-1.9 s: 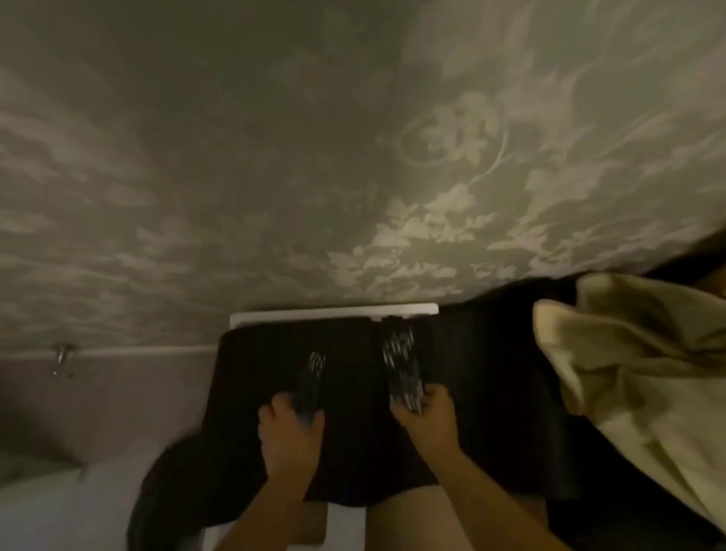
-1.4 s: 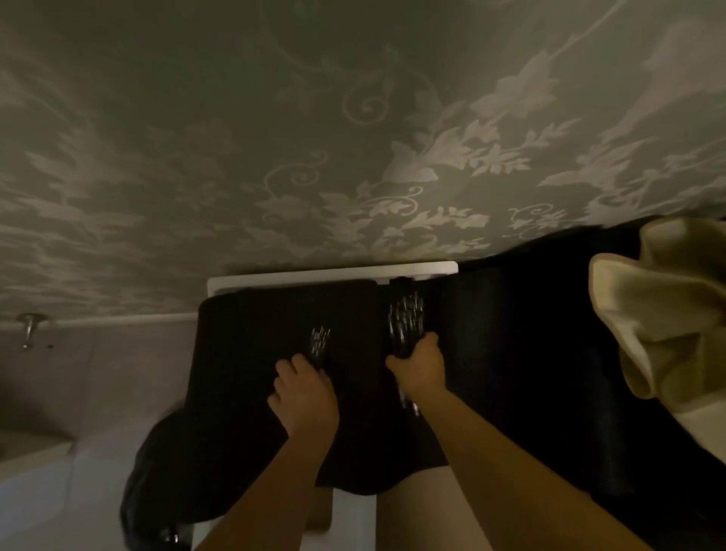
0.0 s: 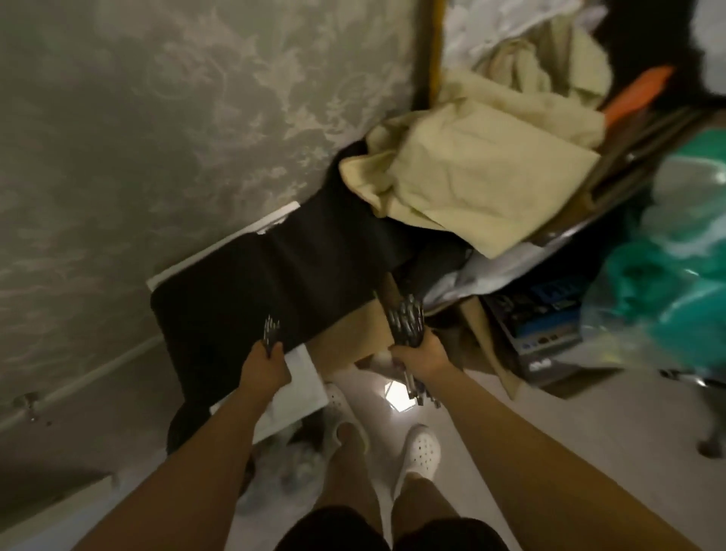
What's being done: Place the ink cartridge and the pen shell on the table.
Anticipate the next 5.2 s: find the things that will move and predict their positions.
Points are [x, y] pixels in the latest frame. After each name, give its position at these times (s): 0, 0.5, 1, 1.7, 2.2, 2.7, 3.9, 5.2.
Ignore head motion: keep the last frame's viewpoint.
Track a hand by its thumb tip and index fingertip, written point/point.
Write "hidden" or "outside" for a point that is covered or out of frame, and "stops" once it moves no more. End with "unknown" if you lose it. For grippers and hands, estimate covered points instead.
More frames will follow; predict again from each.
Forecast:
bunch of ink cartridges: [270, 341] [435, 376] [699, 500] outside outside outside outside outside
bunch of pen shells: [412, 347] [651, 497] outside outside outside outside outside outside
left hand: [279, 344]/[275, 348] [447, 389]/[429, 393] [723, 525]/[683, 498] outside outside outside outside outside
right hand: [393, 354]/[406, 337] [620, 485]/[633, 476] outside outside outside outside outside outside

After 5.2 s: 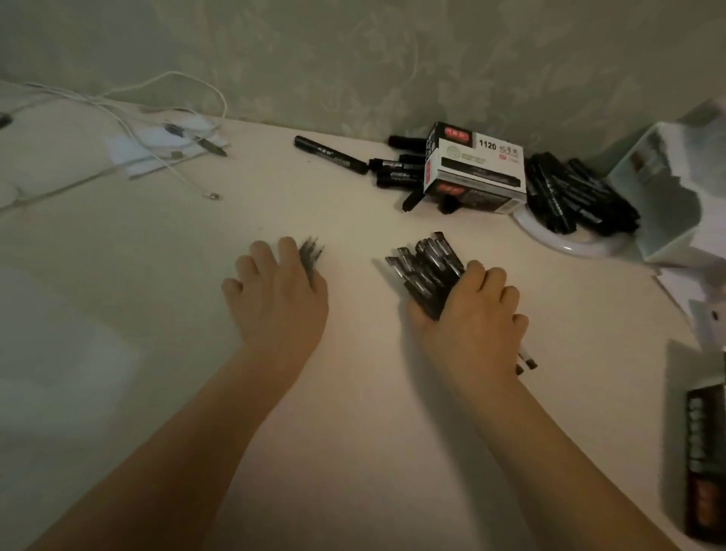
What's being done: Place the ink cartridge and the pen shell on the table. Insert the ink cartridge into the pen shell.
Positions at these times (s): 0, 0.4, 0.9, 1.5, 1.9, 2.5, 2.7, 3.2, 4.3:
bunch of ink cartridges: [307, 264] [308, 288] [298, 293] [269, 306] stops
bunch of pen shells: [440, 286] [438, 306] [443, 312] [480, 328] stops
clear pen shell with black grip: hidden hidden hidden [409, 312] [405, 305] [386, 305] [371, 302] [360, 295] [367, 297]
pen cap with black clip: hidden hidden hidden hidden hidden [408, 334] [398, 333] [384, 340] [376, 368]
left hand: [306, 272]/[281, 261] [336, 278]/[287, 250] [312, 285]/[286, 252] [375, 300]/[366, 300] [392, 313]/[398, 314] [406, 317]/[404, 303] [399, 305]/[379, 286] [371, 293]/[367, 287] [383, 298]/[383, 294]
right hand: [409, 293]/[469, 270] [400, 312]/[473, 264] [423, 315]/[474, 271] [418, 306]/[423, 306] [413, 300]/[400, 304] [408, 297]/[406, 313] [405, 298]/[403, 302] [388, 313]/[390, 313] [393, 305]/[388, 289]

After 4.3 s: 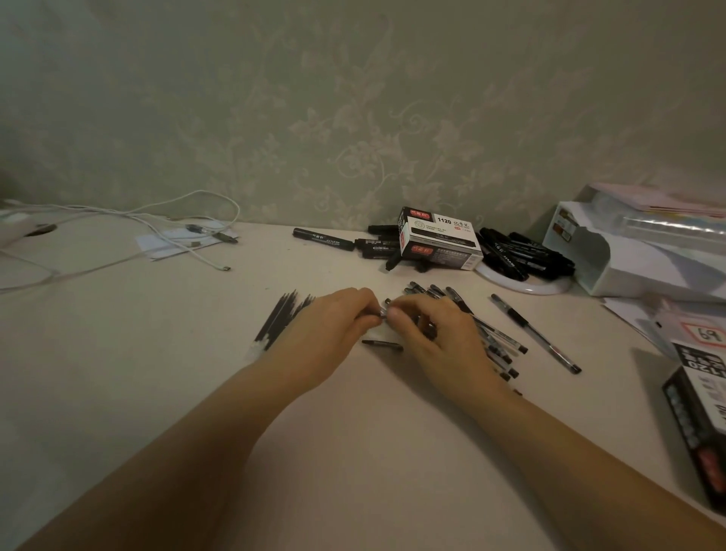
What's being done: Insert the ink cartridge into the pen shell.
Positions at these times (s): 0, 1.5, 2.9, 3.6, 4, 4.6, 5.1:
clear pen shell with black grip: [365, 315] [368, 317] [353, 306] [369, 311] [366, 317] [361, 321] [293, 303]
small silver pen tip: [382, 315] [388, 318] hidden [375, 352] stops
thin black ink cartridge: hidden hidden [374, 303] [395, 300] [514, 264] [502, 305] [505, 317]
left hand: [379, 311]/[379, 313] [383, 313]/[387, 312] [362, 301]/[375, 296] [388, 307]/[408, 287] [388, 313]/[399, 289] [380, 312]/[391, 294] [302, 305]/[292, 314]
right hand: [388, 314]/[382, 308] [394, 313]/[386, 306] [380, 343]/[373, 344] [399, 300]/[390, 296] [520, 241]/[514, 241] [500, 301]/[499, 302] [506, 304]/[510, 308]

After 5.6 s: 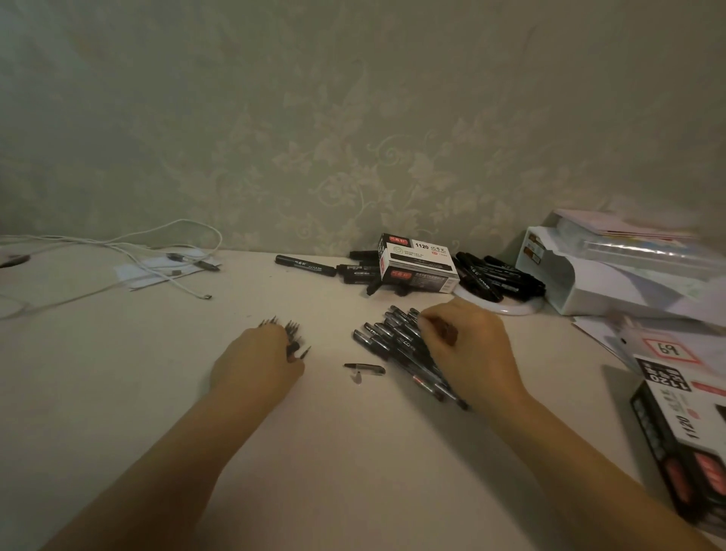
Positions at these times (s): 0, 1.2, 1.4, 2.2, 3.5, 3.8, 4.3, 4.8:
clear pen shell with black grip: [284, 339] [346, 338] [345, 339] [331, 337] [328, 359] stops
small silver pen tip: [356, 376] [356, 376] [356, 376] hidden [358, 350] stops
thin black ink cartridge: [303, 354] [424, 311] [419, 312] [354, 326] hidden hidden hidden hidden
left hand: [296, 349]/[283, 353] [363, 334]/[375, 334] [364, 334]/[375, 336] [348, 329]/[359, 316] [356, 355]/[358, 350] stops
right hand: [421, 321]/[414, 318] [424, 304]/[415, 305] [421, 306]/[412, 309] [350, 373]/[349, 368] [361, 354]/[357, 348] [363, 335]/[358, 363] [358, 339]/[356, 353] [357, 344]/[354, 357]

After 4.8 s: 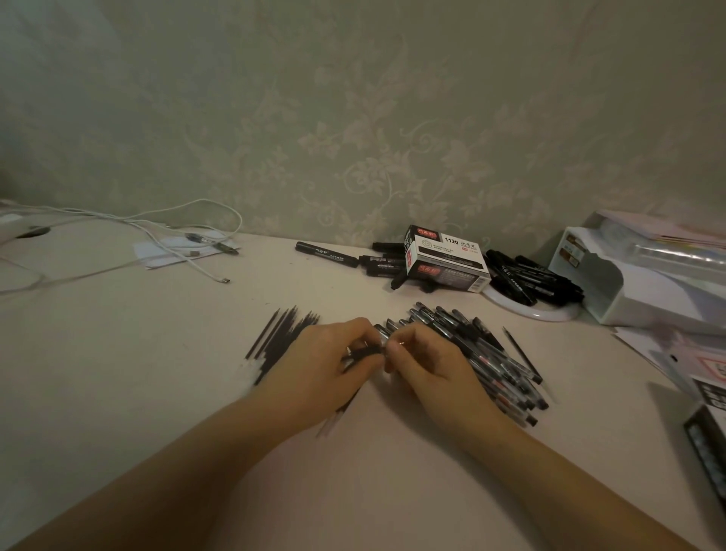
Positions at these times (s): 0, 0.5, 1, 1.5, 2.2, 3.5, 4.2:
clear pen shell with black grip: [357, 356] [359, 350] [346, 334] [346, 340] [351, 339] [230, 306] hidden
pen cap with black clip: hidden hidden hidden hidden [388, 338] [247, 292] hidden
small silver pen tip: [385, 349] [388, 344] [377, 324] [379, 334] hidden hidden hidden
clear pen shell with black grip: hidden hidden hidden hidden hidden [406, 350] [402, 330]
pen cap with black clip: hidden hidden hidden hidden hidden [375, 336] [375, 304]
left hand: [386, 354]/[389, 349] [385, 350]/[391, 346] [362, 332]/[370, 328] [365, 341]/[371, 337] [374, 339]/[382, 333] [239, 297]/[231, 303] [289, 289]/[282, 290]
right hand: [384, 342]/[380, 355] [391, 336]/[388, 358] [383, 357]/[392, 350] [406, 342]/[400, 341] [398, 340]/[390, 328] [397, 351]/[404, 347] [402, 336]/[403, 342]

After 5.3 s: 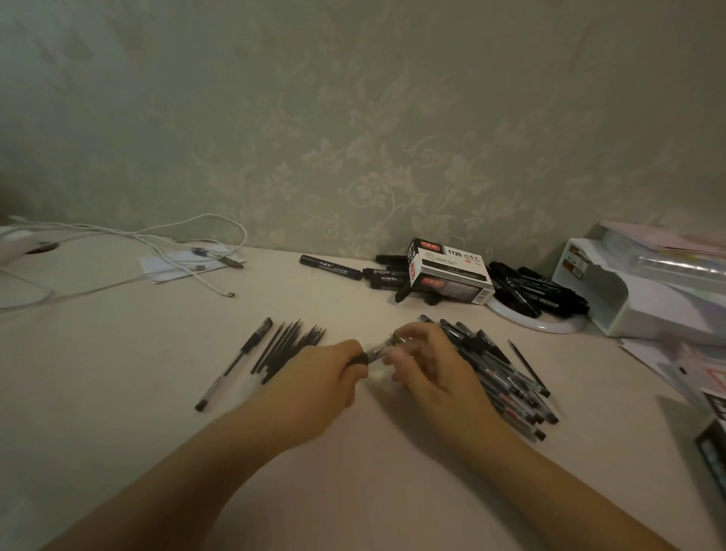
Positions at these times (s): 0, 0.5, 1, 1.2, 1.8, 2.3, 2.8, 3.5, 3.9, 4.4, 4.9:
clear pen shell with black grip: [362, 359] [365, 369] [347, 348] [356, 352] [374, 366] [373, 365] [370, 362] [373, 363] [372, 363] [372, 359] [369, 351]
pen cap with black clip: [396, 343] [392, 356] [389, 367] [390, 370] hidden hidden [392, 370] stops
left hand: [365, 361]/[364, 380] [396, 363]/[352, 377] [363, 349]/[343, 346] [367, 351]/[356, 352] [387, 361]/[389, 372] [382, 358]/[382, 374] [387, 365]/[382, 358] [388, 362]/[389, 371] [387, 361]/[388, 370] [384, 355]/[392, 348] [373, 348]/[396, 334]
right hand: [389, 351]/[386, 339] [393, 358]/[389, 364] [386, 372]/[393, 378] [387, 370]/[393, 373] [394, 353]/[390, 365] [391, 360]/[386, 370] [395, 352]/[392, 367] [391, 356]/[391, 358] [392, 355]/[390, 357] [407, 344]/[403, 345] [386, 379]/[390, 381]

